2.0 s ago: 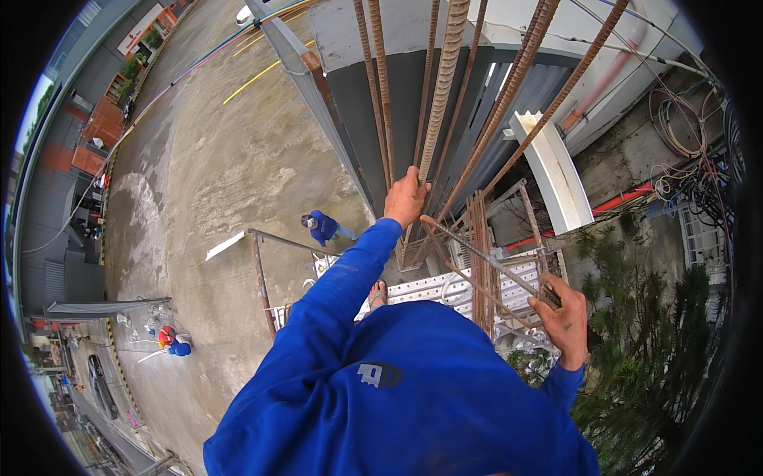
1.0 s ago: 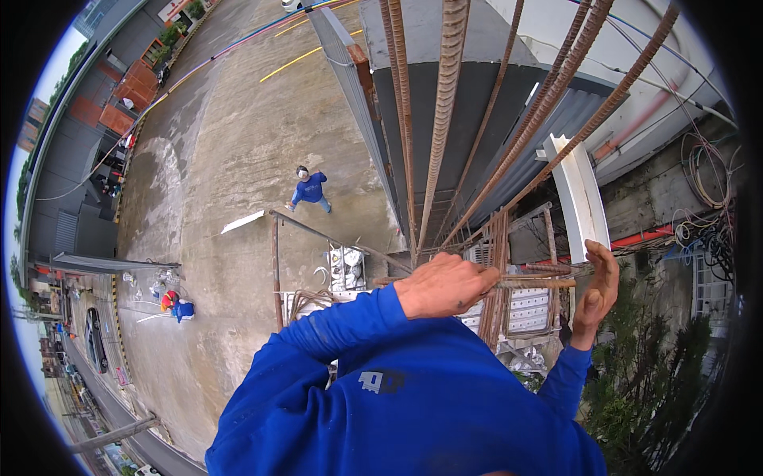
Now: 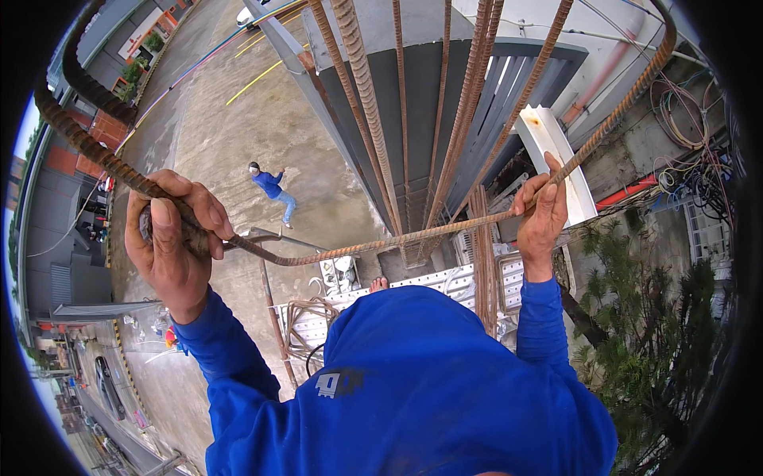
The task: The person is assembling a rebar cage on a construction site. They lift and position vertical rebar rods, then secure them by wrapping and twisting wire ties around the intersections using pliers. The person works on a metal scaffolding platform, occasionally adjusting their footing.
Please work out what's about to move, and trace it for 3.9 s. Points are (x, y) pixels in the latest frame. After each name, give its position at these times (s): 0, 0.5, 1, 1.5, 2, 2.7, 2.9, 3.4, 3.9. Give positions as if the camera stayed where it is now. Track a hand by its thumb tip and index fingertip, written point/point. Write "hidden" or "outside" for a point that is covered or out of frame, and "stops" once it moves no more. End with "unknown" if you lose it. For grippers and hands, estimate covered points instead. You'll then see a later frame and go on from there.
rectangular rebar stirrup: (358, 149) outside hidden outside outside outside outside outside (419, 36)
left hand: (152, 205)/(183, 178) (132, 118)/(157, 84) unknown
right hand: (553, 188)/(541, 156) (620, 129)/(620, 98) unknown

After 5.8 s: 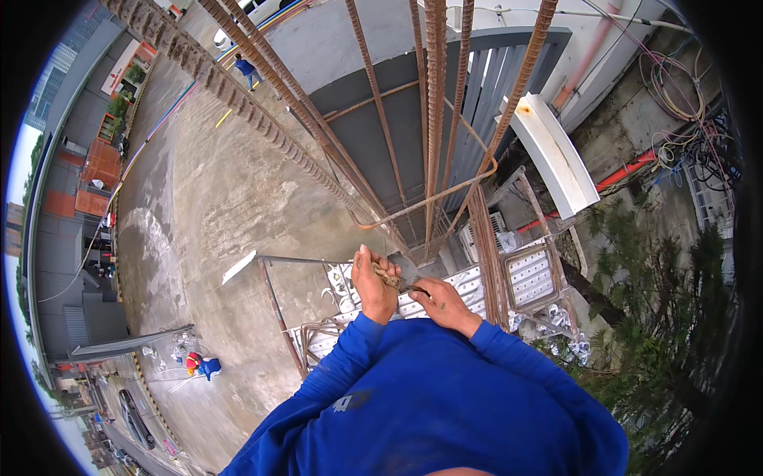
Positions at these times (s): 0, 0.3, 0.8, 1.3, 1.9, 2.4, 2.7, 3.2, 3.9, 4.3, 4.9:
rectangular rebar stirrup: (405, 152) (405, 152) (407, 154) (403, 162) (414, 158) (401, 155) (405, 157) (398, 161) (387, 168) (396, 173) (405, 162)
metal wire-tying hook tool: (399, 283) (418, 285) (516, 297) (507, 344) (464, 305) (433, 250) (428, 214) (425, 220) (423, 238) (473, 246) (422, 124)
left hand: (360, 246)/(372, 258) (388, 254)/(398, 263) (343, 187)/(331, 180) (362, 201)/(377, 205) (367, 199)/(384, 207) (368, 201)/(383, 209) (359, 192)/(378, 202) (318, 143)/(325, 148) (308, 157)/(317, 165) (326, 174)/(344, 180) (331, 174)/(351, 177)
right hand: (414, 299)/(413, 295) (437, 301)/(442, 297) (508, 310)/(510, 310) (529, 334)/(528, 332) (460, 299)/(471, 284) (425, 267)/(440, 243) (430, 232)/(438, 238) (430, 241)/(437, 245) (427, 254)/(431, 260) (472, 269)/(475, 255) (432, 143)/(435, 134)

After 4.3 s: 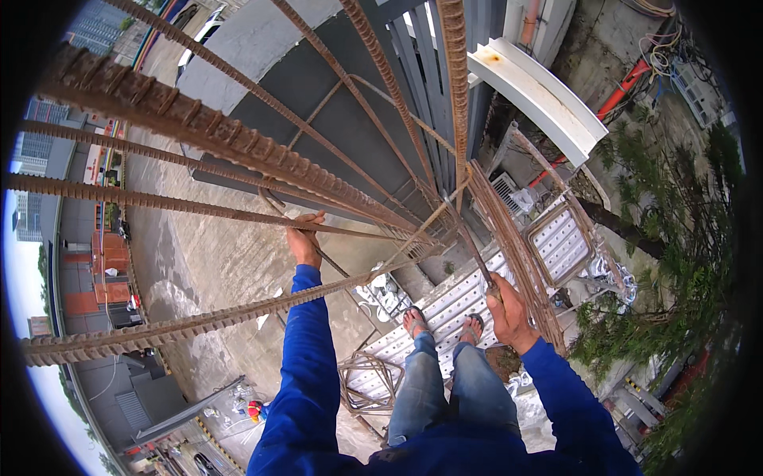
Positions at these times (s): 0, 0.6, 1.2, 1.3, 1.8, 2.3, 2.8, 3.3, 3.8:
rectangular rebar stirrup: (364, 188) (367, 173) (358, 172) (361, 172) (370, 173) (385, 197) (388, 199) (388, 201) (394, 208)
metal wire-tying hook tool: (480, 262) (365, 120) (362, 116) (375, 120) (379, 135) (389, 160) (428, 171) (457, 228) (389, 155)
left hand: (284, 220)/(308, 218) (287, 221)/(311, 215) (300, 226)/(280, 212) (301, 223)/(277, 210) (314, 220)/(301, 203) (344, 226)/(331, 216) (349, 237)/(356, 229) (352, 241)/(363, 236) (369, 259)/(386, 257)
right hand: (487, 296)/(487, 272) (387, 140)/(386, 127) (381, 123)/(386, 115) (385, 126)/(390, 119) (389, 144)/(393, 142) (398, 168)/(400, 161) (427, 186)/(423, 173) (460, 237)/(464, 232) (396, 172)/(402, 167)

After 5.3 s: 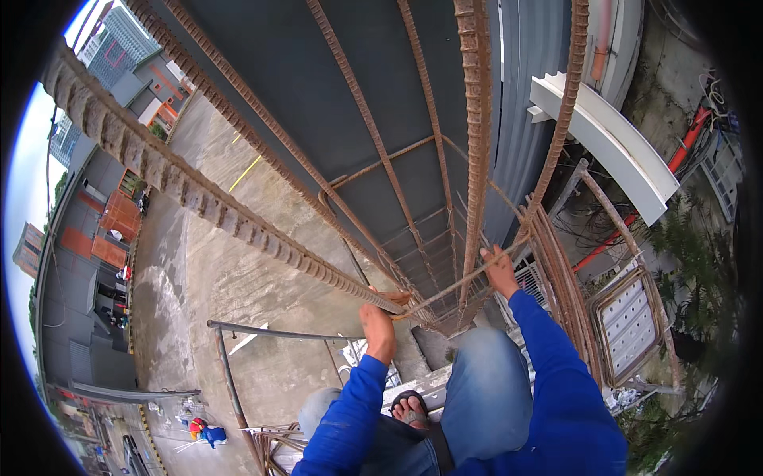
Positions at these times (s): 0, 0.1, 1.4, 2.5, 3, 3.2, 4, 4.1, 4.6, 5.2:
rectangular rebar stirrup: (423, 224) (429, 221) (412, 241) (435, 255) (426, 265) (424, 259) (426, 255) (427, 253) (427, 256) (427, 260)
metal wire-tying hook tool: (480, 236) (493, 246) (431, 190) (457, 206) (471, 223) (464, 223) (479, 225) (481, 223) (478, 234) (480, 230)
left hand: (368, 286)/(401, 292) (366, 290)/(398, 297) (365, 294)/(380, 302) (396, 301)/(410, 313) (381, 298)/(396, 311) (378, 298)/(392, 311) (385, 293)/(398, 298) (394, 295)/(409, 305) (394, 304)/(402, 310) (387, 285)/(371, 302)
right hand: (484, 243)/(488, 242) (492, 267)/(496, 270) (447, 205)/(451, 209) (459, 207)/(463, 208) (468, 250)/(460, 255) (460, 247)/(448, 257) (471, 239)/(462, 246) (472, 239)/(464, 246) (464, 249)/(456, 255) (473, 247)/(471, 248)

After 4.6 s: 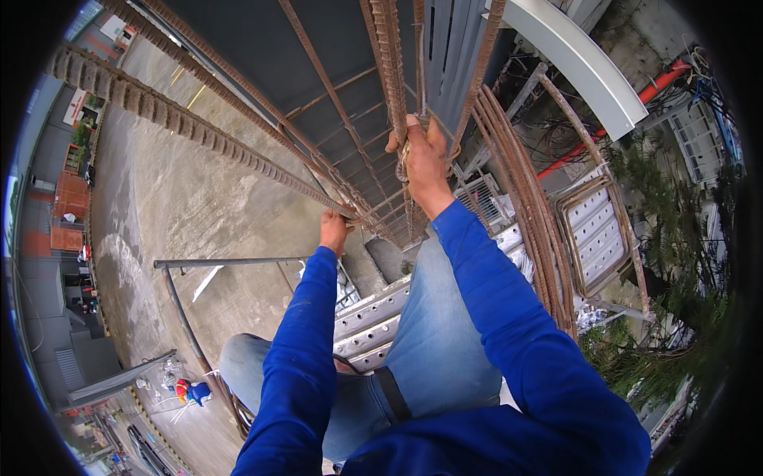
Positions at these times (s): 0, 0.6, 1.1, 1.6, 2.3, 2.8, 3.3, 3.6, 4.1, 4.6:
metal wire-tying hook tool: (421, 101) (423, 97) (499, 259) (479, 299) (535, 288) (529, 318) (458, 318) (426, 309) (475, 319) (522, 303)
thin silver tie wire: hidden hidden (510, 270) (488, 280) (508, 282) (480, 290) (378, 319) (384, 306) (425, 322) (411, 288)
left hand: (334, 201)/(343, 207) (306, 143)/(290, 172) (290, 135)/(281, 169) (276, 134)/(278, 168) (324, 135)/(320, 161) (309, 215)/(283, 170) (371, 253)/(418, 262) (394, 245)/(414, 283) (436, 292)/(443, 271) (361, 302)/(364, 297)
right hand: (405, 117)/(396, 126) (415, 114)/(414, 119) (485, 277)/(487, 283) (485, 295)/(483, 299) (557, 292)/(551, 289) (506, 298)/(499, 298) (404, 337)/(404, 325) (382, 341)/(401, 327) (424, 348)/(421, 350) (497, 352)/(506, 334)

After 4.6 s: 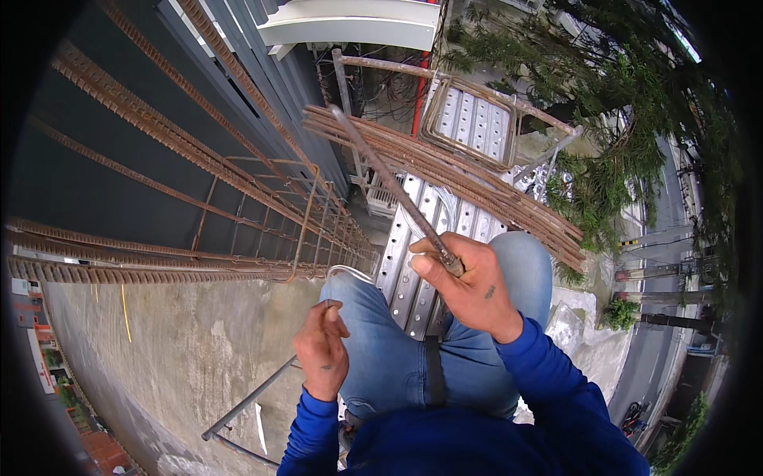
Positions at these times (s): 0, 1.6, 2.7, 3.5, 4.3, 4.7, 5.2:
rectangular rebar stirrup: (472, 124) (465, 130) (485, 76) (606, 60) hidden hidden hidden
metal wire-tying hook tool: (411, 212) (516, 143) (550, 48) (642, 53) hidden hidden hidden
thin silver tie wire: (346, 274) hidden hidden (26, 295) hidden hidden hidden
left hand: (327, 313)/(330, 310) (96, 324)/(79, 334) (106, 290)/(129, 278) (43, 293)/(62, 302) (60, 251)/(94, 235) unknown
right hand: (426, 254)/(427, 241) (510, 154)/(516, 148) (527, 57)/(526, 58) (683, 100)/(674, 102) unknown

